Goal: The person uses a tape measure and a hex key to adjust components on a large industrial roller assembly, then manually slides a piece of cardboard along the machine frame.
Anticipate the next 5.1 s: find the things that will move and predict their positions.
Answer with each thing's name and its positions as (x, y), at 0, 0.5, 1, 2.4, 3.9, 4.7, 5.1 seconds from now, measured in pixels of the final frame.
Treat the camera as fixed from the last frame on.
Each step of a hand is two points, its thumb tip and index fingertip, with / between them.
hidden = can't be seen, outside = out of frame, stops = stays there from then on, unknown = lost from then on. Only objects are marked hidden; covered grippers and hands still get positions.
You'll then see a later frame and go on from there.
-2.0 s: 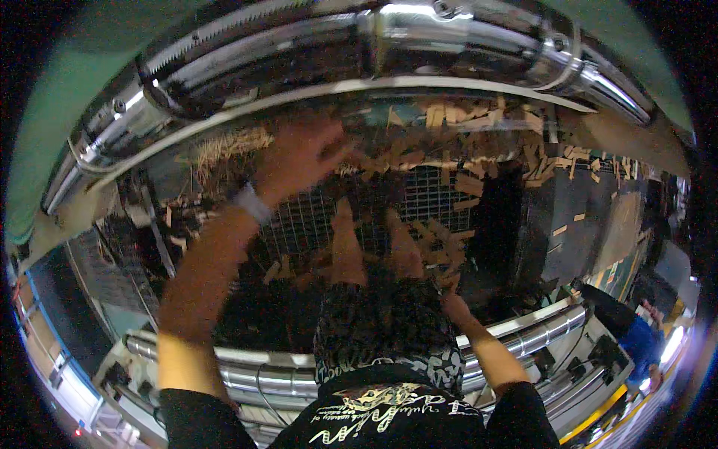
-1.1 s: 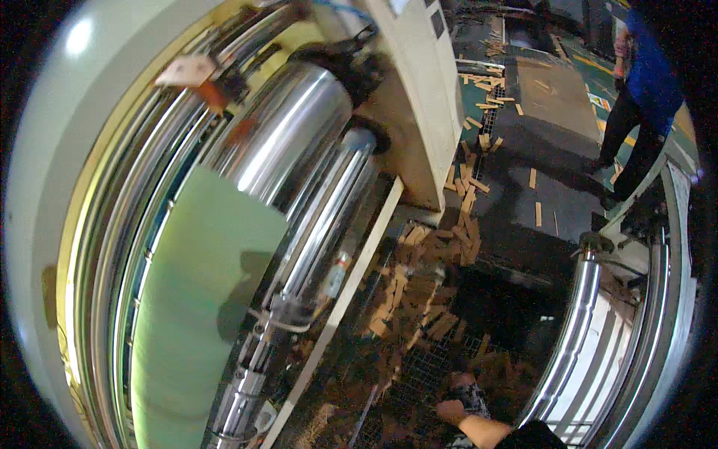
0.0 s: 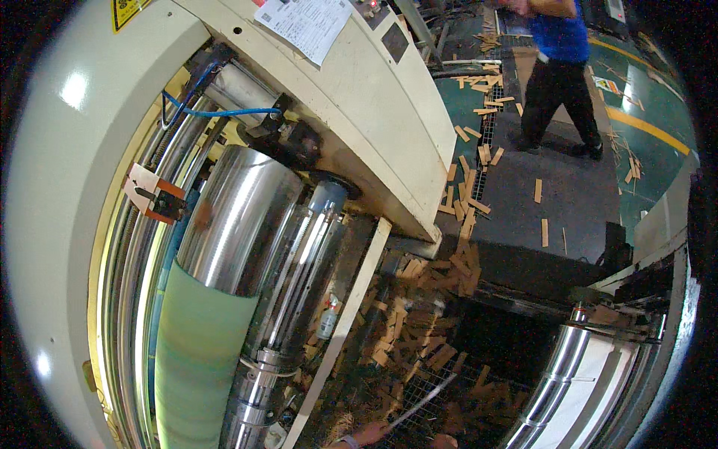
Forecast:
teal tape measure: (411, 411) (369, 436) outside hidden (310, 441) outside outside
silver hex key: hidden hidden hidden hidden (309, 428) (304, 407) (304, 404)
left hand: (387, 428)/(385, 430) (370, 436)/(369, 436) outside (319, 414)/(311, 408) (301, 428)/(290, 419) (250, 448)/outside outside
right hand: (429, 441)/(429, 437) (437, 443)/(441, 441) outside/(431, 448) (317, 392)/(319, 391) (307, 432)/(302, 426) (308, 408)/(305, 403) (306, 403)/(304, 399)

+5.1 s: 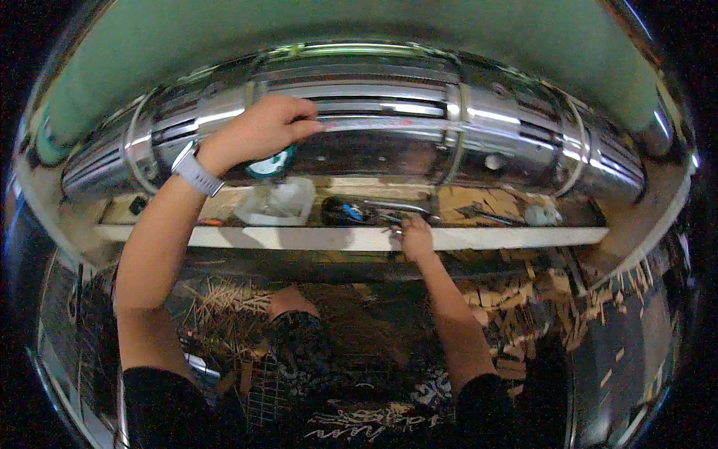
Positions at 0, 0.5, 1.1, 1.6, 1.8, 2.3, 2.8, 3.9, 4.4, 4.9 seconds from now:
teal tape measure: (270, 164) (207, 176) (218, 176) (211, 180) (211, 179) (213, 178) (206, 177) hidden hidden hidden
silver hex key: (395, 231) (410, 233) (415, 235) (411, 238) (412, 237) (411, 238) (406, 239) (399, 240) (399, 250) (408, 249)
left hand: (319, 128)/(304, 126) (236, 143)/(231, 145) (244, 136)/(240, 134) (242, 138)/(238, 134) (241, 138)/(236, 134) (242, 138)/(237, 135) (237, 140)/(232, 140) (292, 286)/(282, 269) (344, 270)/(343, 243) (311, 245)/(304, 234)
right hand: (402, 235)/(406, 227) (409, 232)/(416, 224) (411, 232)/(421, 224) (413, 239)/(417, 229) (414, 240)/(419, 227) (410, 236)/(419, 228) (406, 233)/(412, 230) (400, 241)/(402, 229) (402, 244)/(402, 228) (416, 246)/(413, 230)

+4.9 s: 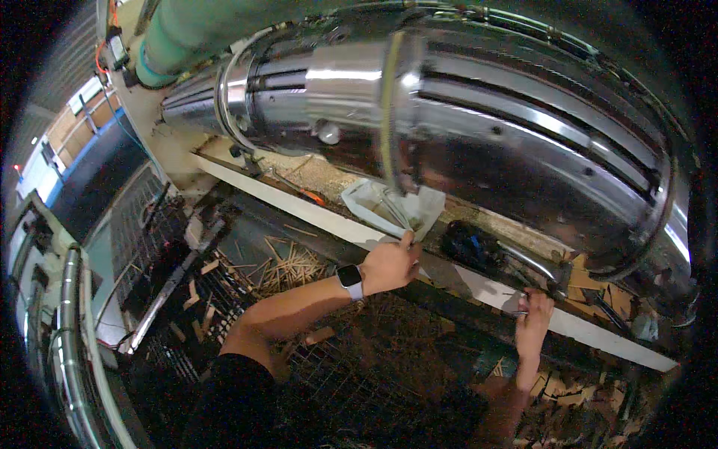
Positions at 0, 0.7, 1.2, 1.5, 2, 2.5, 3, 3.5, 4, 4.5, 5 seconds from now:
silver hex key: (516, 312) (357, 301) (280, 187) (281, 152) (277, 156) (286, 152) (285, 161) (277, 158) (281, 156) (263, 184) (256, 156)
left hand: (416, 265)/(412, 249) (333, 214)/(334, 207) (330, 204)/(338, 202) (334, 207)/(342, 205) (324, 207)/(332, 206) (323, 206)/(325, 208) (322, 204)/(325, 202) (297, 195)/(300, 190) (191, 225)/(200, 217) stops
right hand: (525, 311)/(531, 293) (358, 305)/(369, 300) (263, 152)/(273, 161) (257, 131)/(273, 145) (257, 149)/(277, 154) (250, 129)/(273, 144) (253, 165)/(267, 166) (254, 165)/(267, 147) (260, 159)/(254, 145) (259, 197)/(262, 181) (256, 166)/(257, 157)

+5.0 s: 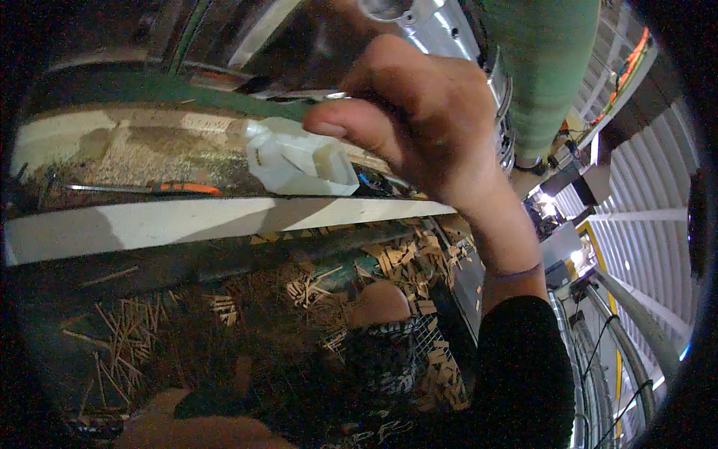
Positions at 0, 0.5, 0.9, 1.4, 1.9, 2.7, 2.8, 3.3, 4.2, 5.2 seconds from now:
teal tape measure: (213, 404) hidden hidden hidden hidden (357, 208) (356, 212) (362, 211) (364, 214) (350, 205)
silver hex key: (334, 97) (364, 131) (365, 112) (398, 140) (346, 117) (363, 97) (355, 98) (377, 101) (388, 111) (352, 91)
left hand: outside/(370, 448) outside/(316, 429) (207, 204)/(194, 197) (218, 208)/(202, 200) (224, 200)/(208, 187) (340, 95)/(374, 116) (345, 97)/(372, 119) (348, 100)/(376, 119) (345, 97)/(384, 118) (307, 87)/(336, 107)
right hand: (319, 129)/(361, 104) (430, 135)/(372, 131) (419, 144)/(394, 96) (390, 176)/(344, 114) (429, 87)/(374, 110) (405, 69)/(390, 82) (425, 49)/(392, 70) (434, 91)/(415, 65) (429, 134)/(438, 111) (394, 114)/(386, 74)

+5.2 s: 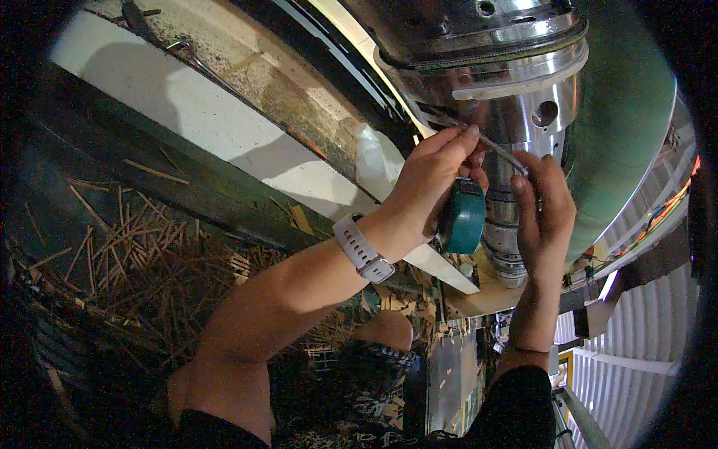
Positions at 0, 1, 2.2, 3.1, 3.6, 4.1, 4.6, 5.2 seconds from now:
teal tape measure: (461, 217) (454, 213) (450, 208) (431, 191) (375, 211) (310, 207) (259, 205) (300, 228)
silver hex key: (497, 148) (492, 164) (474, 156) (465, 139) (475, 183) (448, 154) (438, 137) (434, 141)
left hand: (476, 130)/(483, 152) (475, 135)/(474, 158) (474, 130)/(475, 153) (460, 107)/(469, 144) (435, 138)/(420, 158) (301, 173)/(296, 138) (294, 149)/(291, 136) (344, 178)/(339, 165)
right hand: (514, 175)/(519, 150) (503, 202)/(501, 173) (522, 214)/(484, 183) (504, 230)/(480, 180) (458, 165)/(456, 136) (444, 179)/(445, 177) (439, 156)/(443, 156) (433, 156)/(428, 163)

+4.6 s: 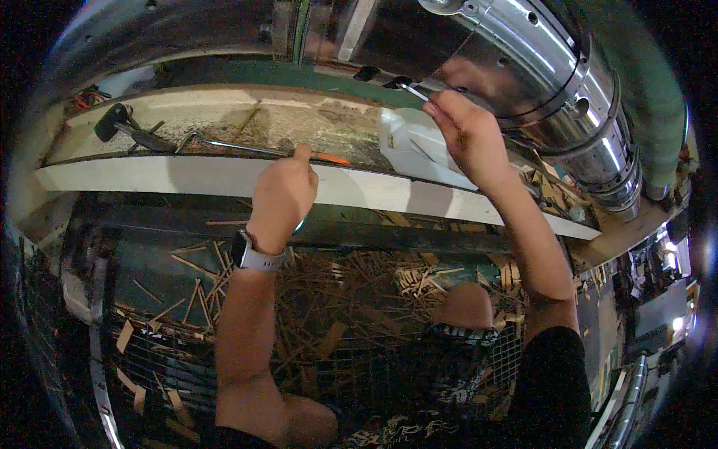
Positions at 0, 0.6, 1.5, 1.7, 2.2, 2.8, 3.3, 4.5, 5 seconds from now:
teal tape measure: (300, 224) (330, 234) hidden hidden (316, 243) (303, 235) (267, 246) hidden (325, 259)
silver hex key: (416, 94) (416, 100) (382, 123) (394, 128) (389, 123) (398, 93) (389, 104) (367, 112) (406, 122)
left hand: (309, 169)/(303, 160) (355, 176)/(349, 166) (285, 175)/(277, 174) (240, 198)/(239, 196) (345, 166)/(335, 166) (333, 159)/(327, 155) (294, 167)/(287, 165) (266, 209)/(257, 208) (364, 191)/(355, 185)
right hand: (428, 112)/(436, 109) (421, 116)/(426, 124) (421, 132)/(370, 149) (436, 132)/(380, 135) (396, 144)/(382, 158) (413, 105)/(422, 122) (386, 121)/(381, 146) (339, 100)/(318, 131) (412, 139)/(401, 154)

